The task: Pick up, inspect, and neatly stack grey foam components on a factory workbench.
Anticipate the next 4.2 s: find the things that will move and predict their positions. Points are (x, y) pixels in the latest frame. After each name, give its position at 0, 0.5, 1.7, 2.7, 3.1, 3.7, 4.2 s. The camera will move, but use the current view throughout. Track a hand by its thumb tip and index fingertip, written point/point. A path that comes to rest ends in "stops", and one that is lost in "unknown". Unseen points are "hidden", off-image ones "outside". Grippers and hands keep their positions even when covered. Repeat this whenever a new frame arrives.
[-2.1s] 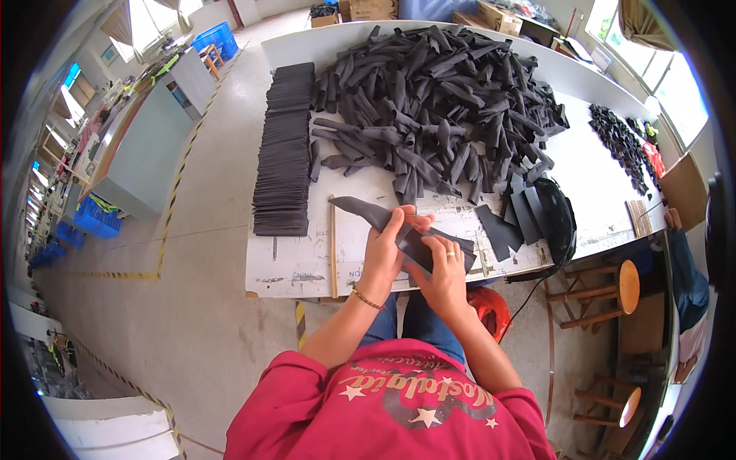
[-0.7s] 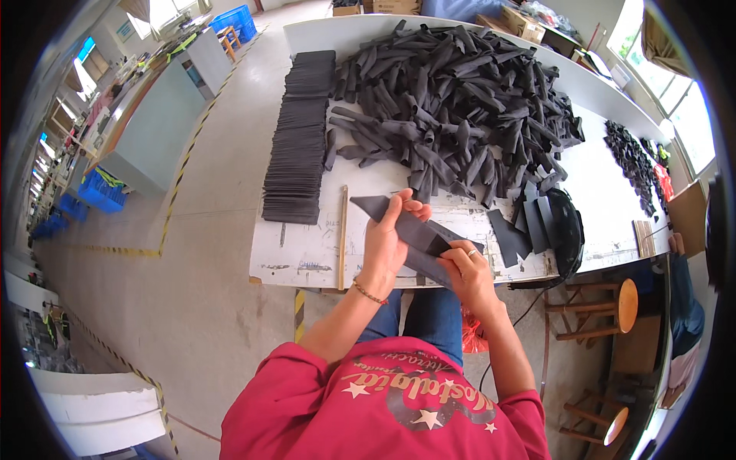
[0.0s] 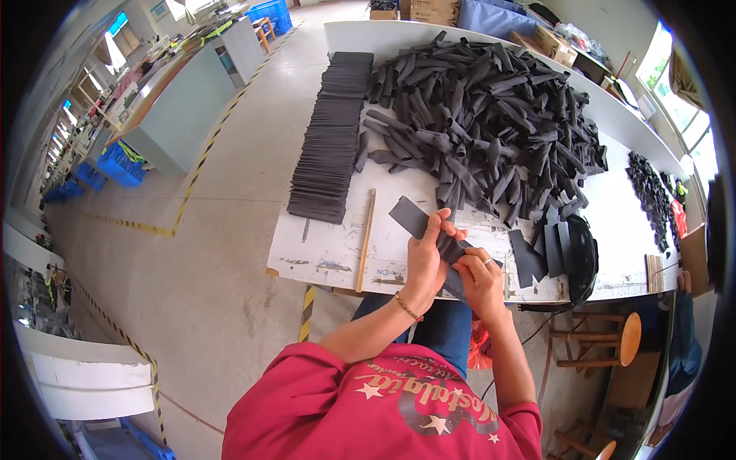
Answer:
grey fabric sleeve: (430, 231) (430, 231) (457, 232) (450, 280) stops
grey fabric sleeve: (361, 152) (361, 152) (361, 152) (361, 152) (361, 152) (393, 173) (423, 194)
left hand: (433, 214)/(449, 213) (434, 214)/(449, 213) (414, 207)/(430, 196) (386, 214)/(387, 211) (362, 159)/(360, 158) (376, 139)/(374, 138) (419, 192)/(413, 184)
right hand: (458, 266)/(463, 261) (457, 263)/(461, 258) (473, 258)/(480, 256) (478, 291)/(477, 292) (482, 292)/(487, 295) (527, 268)/(534, 266) (511, 266)/(518, 263)

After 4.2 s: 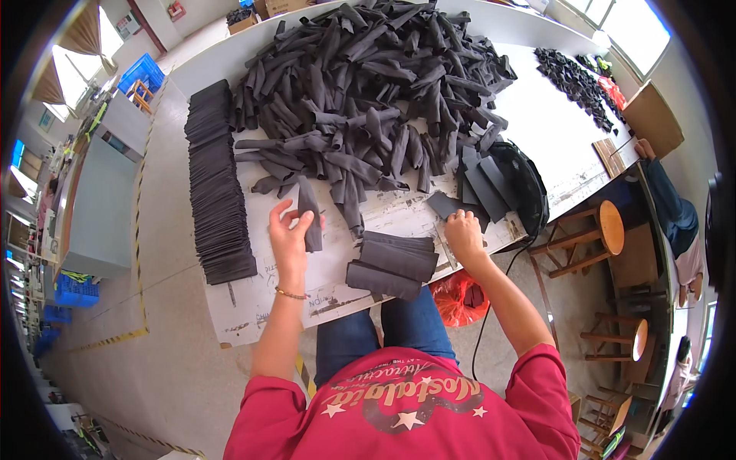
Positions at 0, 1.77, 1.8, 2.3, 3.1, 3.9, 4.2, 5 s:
grey fabric sleeve: (309, 214) (335, 239) (335, 239) (342, 245) (310, 259) (302, 260) (315, 261) (373, 312)
flat black insert strip: (451, 210) (390, 265) (390, 265) (402, 258) (377, 269) (361, 264) hidden hidden
left hand: (308, 210)/(301, 203) (337, 236)/(337, 228) (337, 237)/(339, 228) (344, 242)/(350, 230) (344, 244)/(356, 234) (338, 243)/(350, 232) (348, 249)/(361, 239) (382, 321)/(392, 324)
right hand: (448, 226)/(455, 220) (398, 276)/(395, 259) (398, 275)/(396, 258) (401, 269)/(399, 254) (390, 286)/(389, 265) (382, 281)/(384, 275) (369, 284)/(371, 275) (402, 294)/(401, 281)

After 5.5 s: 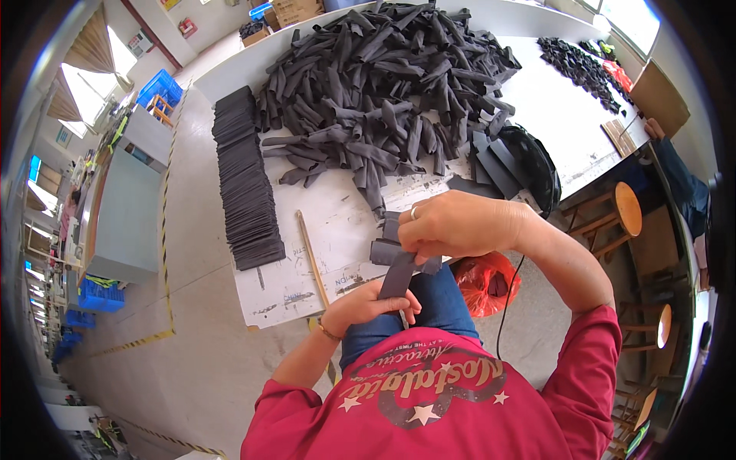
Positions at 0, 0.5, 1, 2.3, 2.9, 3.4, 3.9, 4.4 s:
grey fabric sleeve: (398, 276) (394, 278) (326, 243) (338, 246) (331, 246) stops
left hand: (408, 303)/(418, 309) (409, 297)/(419, 303) (346, 233)/(357, 223) (319, 230)/(335, 220) (324, 236)/(341, 223) (328, 235)/(343, 223) (327, 234)/(342, 221) (315, 236)/(329, 219)
right hand: (424, 259)/(420, 246) (414, 232)/(415, 224) (379, 283)/(381, 261) (383, 269)/(386, 263) (380, 265)/(385, 261) (379, 264)/(384, 259) (379, 264)/(382, 259) (368, 254)/(376, 257)

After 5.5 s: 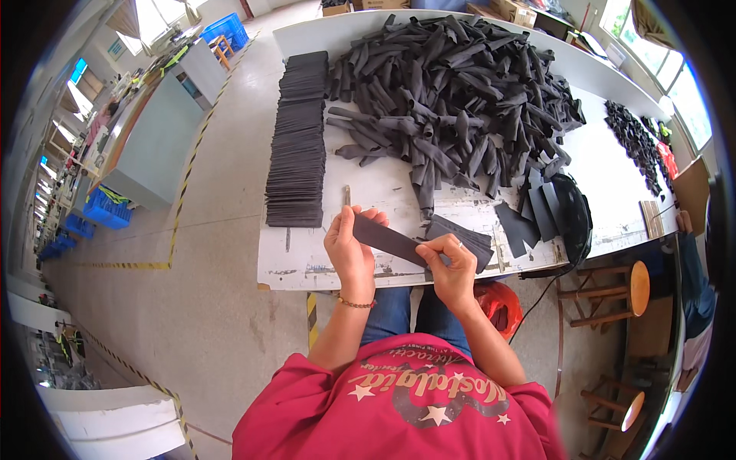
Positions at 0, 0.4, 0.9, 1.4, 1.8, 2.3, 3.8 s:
grey fabric sleeve: (390, 242) (402, 228) (410, 238) (454, 245) (461, 248) stops
flat black insert strip: (513, 229) (513, 229) (513, 229) (513, 229) (513, 229) (509, 220) (483, 217)
left hand: (346, 207)/(358, 209) (330, 207)/(344, 210) (375, 222)/(379, 222) (419, 225)/(420, 228) (404, 203)/(403, 203) (395, 147)/(394, 150) (402, 192)/(404, 187)
right hand: (422, 248)/(426, 249) (429, 251)/(435, 245) (442, 254)/(455, 223) (489, 248)/(488, 246) (493, 249)/(496, 247) (503, 235)/(515, 229) (479, 233)/(489, 229)

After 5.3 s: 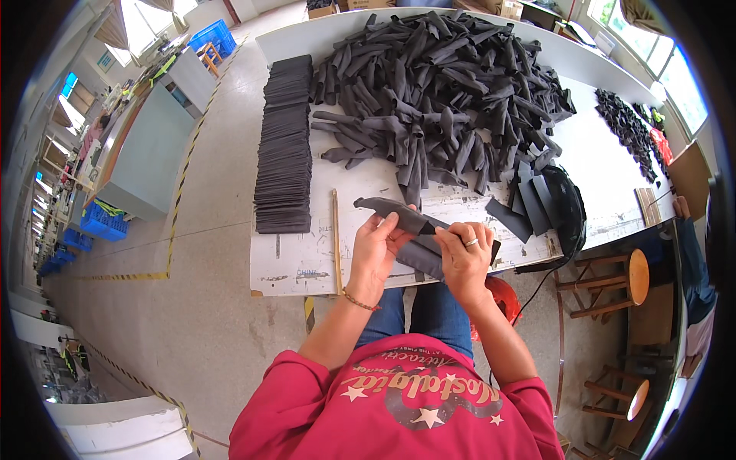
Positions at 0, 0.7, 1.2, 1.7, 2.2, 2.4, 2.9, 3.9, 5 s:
grey fabric sleeve: (393, 212) (368, 212) (373, 214) (415, 263) (411, 275) (409, 273) (404, 272) (342, 218) (353, 226)
flat black insert strip: (444, 230) (415, 238) (413, 256) (405, 309) (397, 326) (396, 331) (395, 330) (392, 243) (400, 244)
left hand: (394, 212)/(400, 207) (396, 209)/(410, 206) (403, 220)/(417, 222) (430, 293)/(436, 300) (423, 311)/(430, 321) (420, 315)/(427, 326) (419, 310)/(425, 323) (369, 214)/(386, 209) (340, 205)/(357, 194)
right hand: (439, 241)/(441, 230) (419, 255)/(425, 237) (427, 244)/(430, 227) (427, 233)/(425, 227) (422, 260)/(429, 246) (425, 246)/(427, 247) (423, 248)/(423, 229) (403, 265)/(412, 252) (408, 260)/(416, 251)

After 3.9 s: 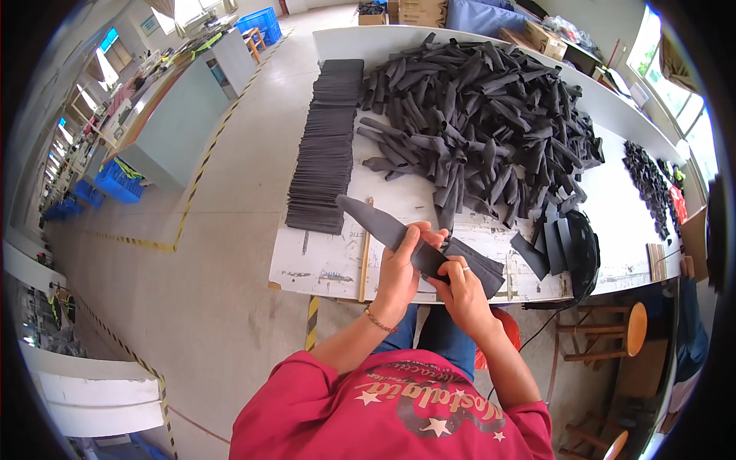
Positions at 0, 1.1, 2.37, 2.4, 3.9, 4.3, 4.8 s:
grey fabric sleeve: (384, 228) (394, 237) (399, 237) (399, 237) (392, 240) (395, 236) (425, 242)
left hand: (412, 228)/(428, 226) (386, 214)/(403, 207) (401, 223)/(419, 218) (401, 223)/(419, 218) (387, 223)/(409, 213) (384, 216)/(407, 210) (386, 223)/(393, 227)
right hand: (433, 283)/(445, 271) (439, 278)/(449, 271) (435, 269)/(441, 266) (435, 269)/(441, 266) (434, 245)/(431, 251) (419, 263)/(423, 260) (461, 261)/(457, 251)

